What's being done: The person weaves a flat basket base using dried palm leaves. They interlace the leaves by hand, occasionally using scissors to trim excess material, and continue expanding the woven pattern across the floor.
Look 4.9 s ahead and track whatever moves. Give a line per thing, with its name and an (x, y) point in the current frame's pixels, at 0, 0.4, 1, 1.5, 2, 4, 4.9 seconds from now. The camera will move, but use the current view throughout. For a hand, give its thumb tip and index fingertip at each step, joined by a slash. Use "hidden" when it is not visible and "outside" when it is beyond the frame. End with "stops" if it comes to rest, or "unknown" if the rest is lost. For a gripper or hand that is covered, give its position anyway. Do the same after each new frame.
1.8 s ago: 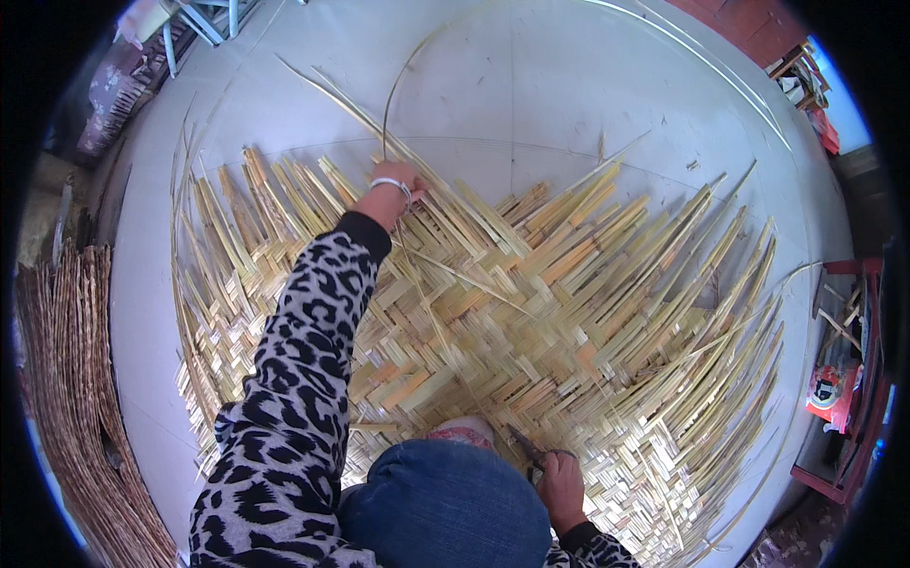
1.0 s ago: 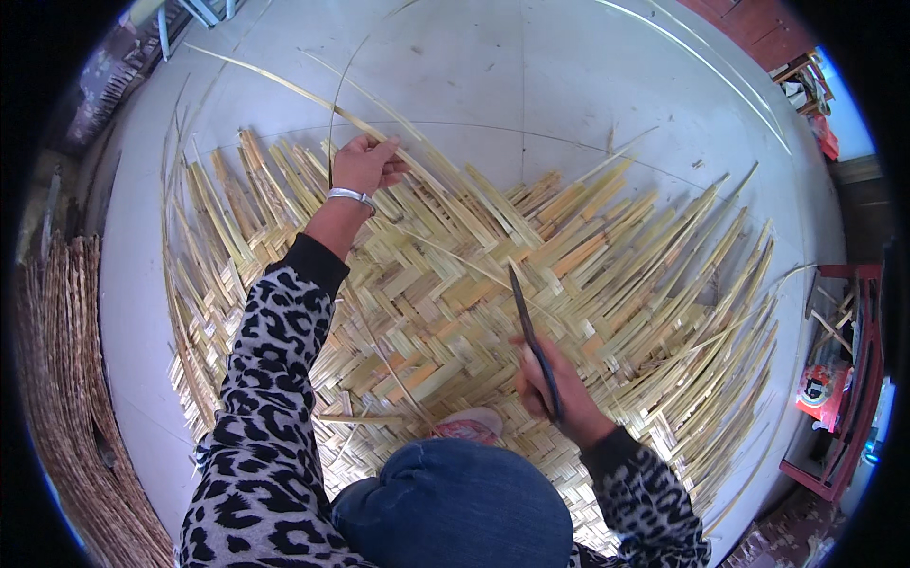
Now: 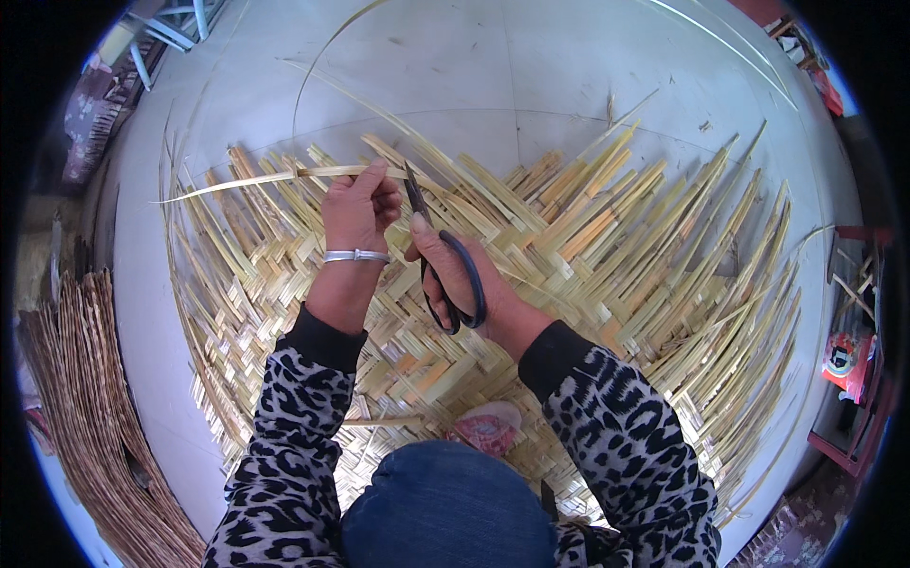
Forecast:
black scissors: (438, 256) (492, 352) (523, 390) (545, 418) stops
long thin dried palm strips: (341, 172) (419, 239) (611, 403) (631, 406) (662, 422) (757, 473) (751, 312)
left hand: (381, 160)/(376, 175) (473, 251)/(475, 267) (640, 433)/(635, 459) (634, 365)/(643, 350) (617, 363)/(629, 362) (754, 468)/(743, 461) (741, 309)/(731, 304)
right hand: (420, 218)/(413, 269) (483, 354)/(499, 340) (585, 430)/(575, 422) (671, 417)/(654, 415) (695, 466)/(688, 449) (777, 490)/(776, 485) (743, 376)/(736, 374)

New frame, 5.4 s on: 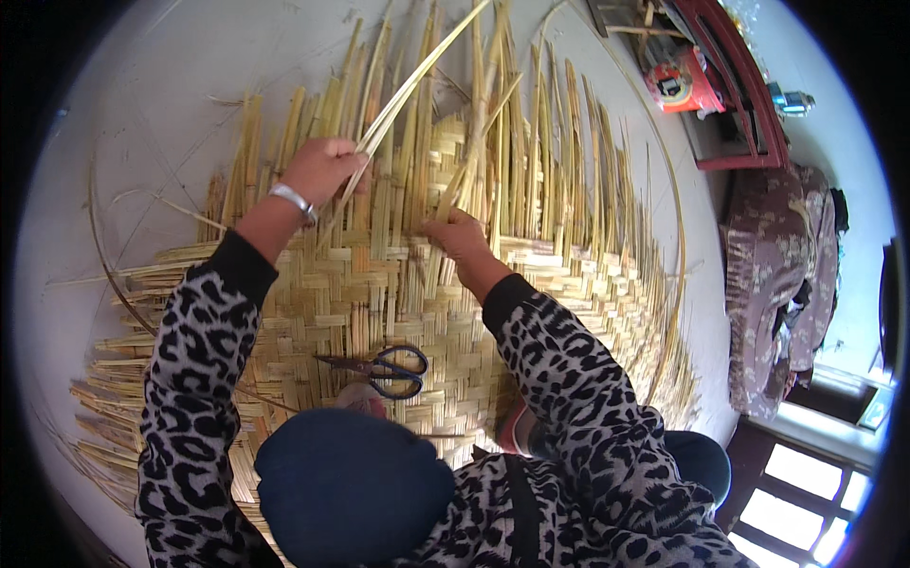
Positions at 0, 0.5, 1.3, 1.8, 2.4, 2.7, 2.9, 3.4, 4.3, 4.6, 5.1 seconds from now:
long thin dried palm strips: (378, 132) (345, 99) (420, 155) (423, 159) (504, 137) (516, 151) (504, 182) (520, 222) (512, 210) (511, 204) (513, 202)
left hand: (364, 155)/(364, 170) (325, 158)/(324, 177) (416, 178)/(413, 181) (422, 174)/(423, 179) (451, 183)/(454, 184) (458, 184)/(453, 188) (446, 190)/(436, 196) (414, 209)/(415, 200) (422, 184)/(411, 179) (425, 180)/(422, 175) (431, 168)/(423, 162)
right hand: (423, 220)/(429, 224) (463, 104)/(479, 91) (463, 185)/(468, 195) (488, 160)/(476, 176) (485, 158)/(478, 159) (501, 153)/(490, 155) (532, 172)/(519, 174) (589, 233)/(578, 232) (593, 230)/(579, 229) (597, 228)/(583, 226) (598, 226)/(585, 222)

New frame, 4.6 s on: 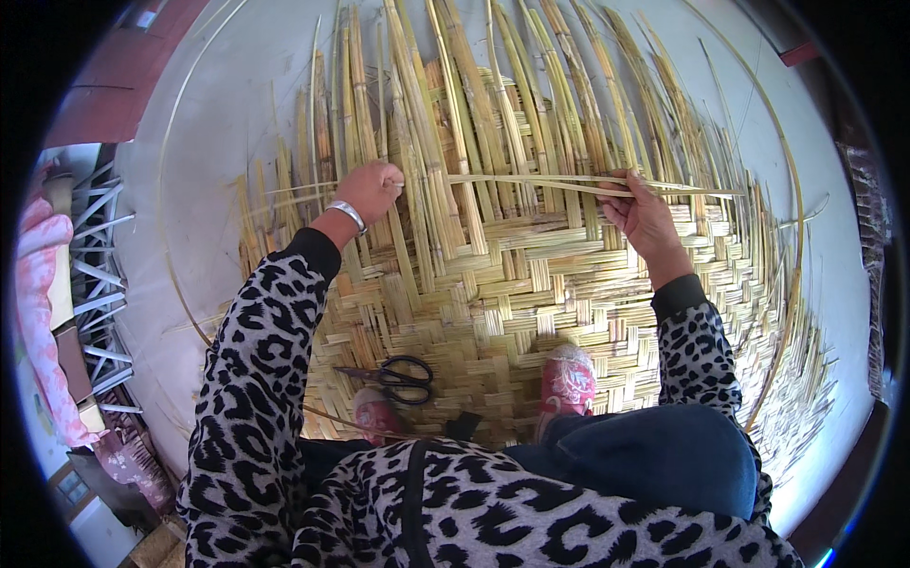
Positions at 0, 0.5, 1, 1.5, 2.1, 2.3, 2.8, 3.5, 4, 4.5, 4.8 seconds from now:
long thin dried palm strips: (498, 179) (498, 176) (513, 191) (546, 197) (549, 203) (536, 213) (542, 214) (467, 179) (471, 179) (474, 181) (476, 185)
left hand: (396, 188)/(394, 183) (397, 174)/(389, 172) (401, 213)/(393, 208) (401, 218)/(388, 229) (399, 226)/(382, 234) (399, 232)/(384, 236) (499, 224)/(497, 213) (479, 195)/(476, 203) (481, 196)/(477, 204) stops
right hand: (633, 173)/(615, 175) (632, 170)/(614, 170) (641, 171)/(620, 175) (658, 175)/(636, 186) (675, 182)/(655, 191) (677, 184)/(659, 195) (685, 178)/(665, 188) (553, 144)/(568, 142) (555, 140)/(561, 139) (545, 149)/(568, 142) (543, 150)/(562, 142)

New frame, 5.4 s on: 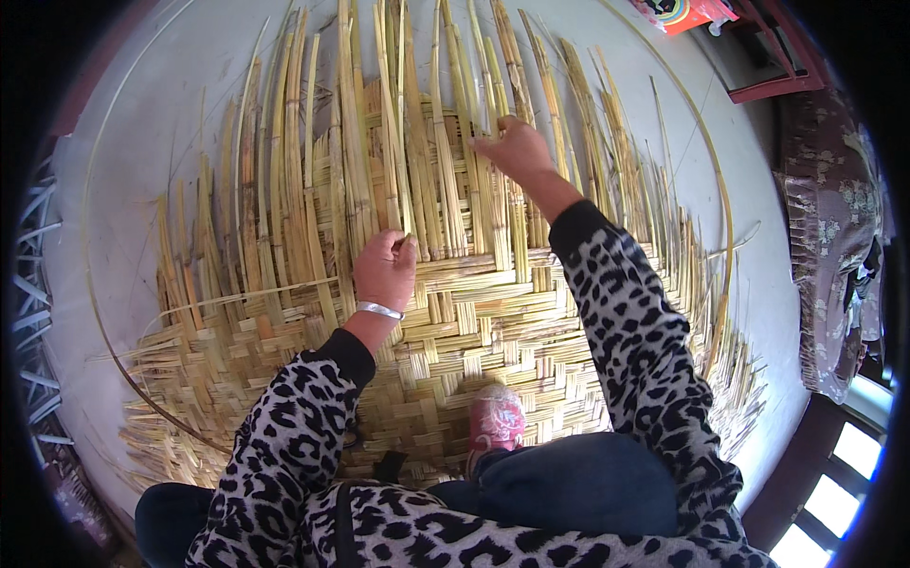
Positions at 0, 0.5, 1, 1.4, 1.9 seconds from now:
long thin dried palm strips: (407, 220) (407, 221) (440, 217) (448, 217) (456, 241)
right hand: (472, 143)/(501, 135) (472, 102)/(471, 107) (478, 160)/(460, 171) (508, 162)/(495, 158) (543, 225)/(535, 219)

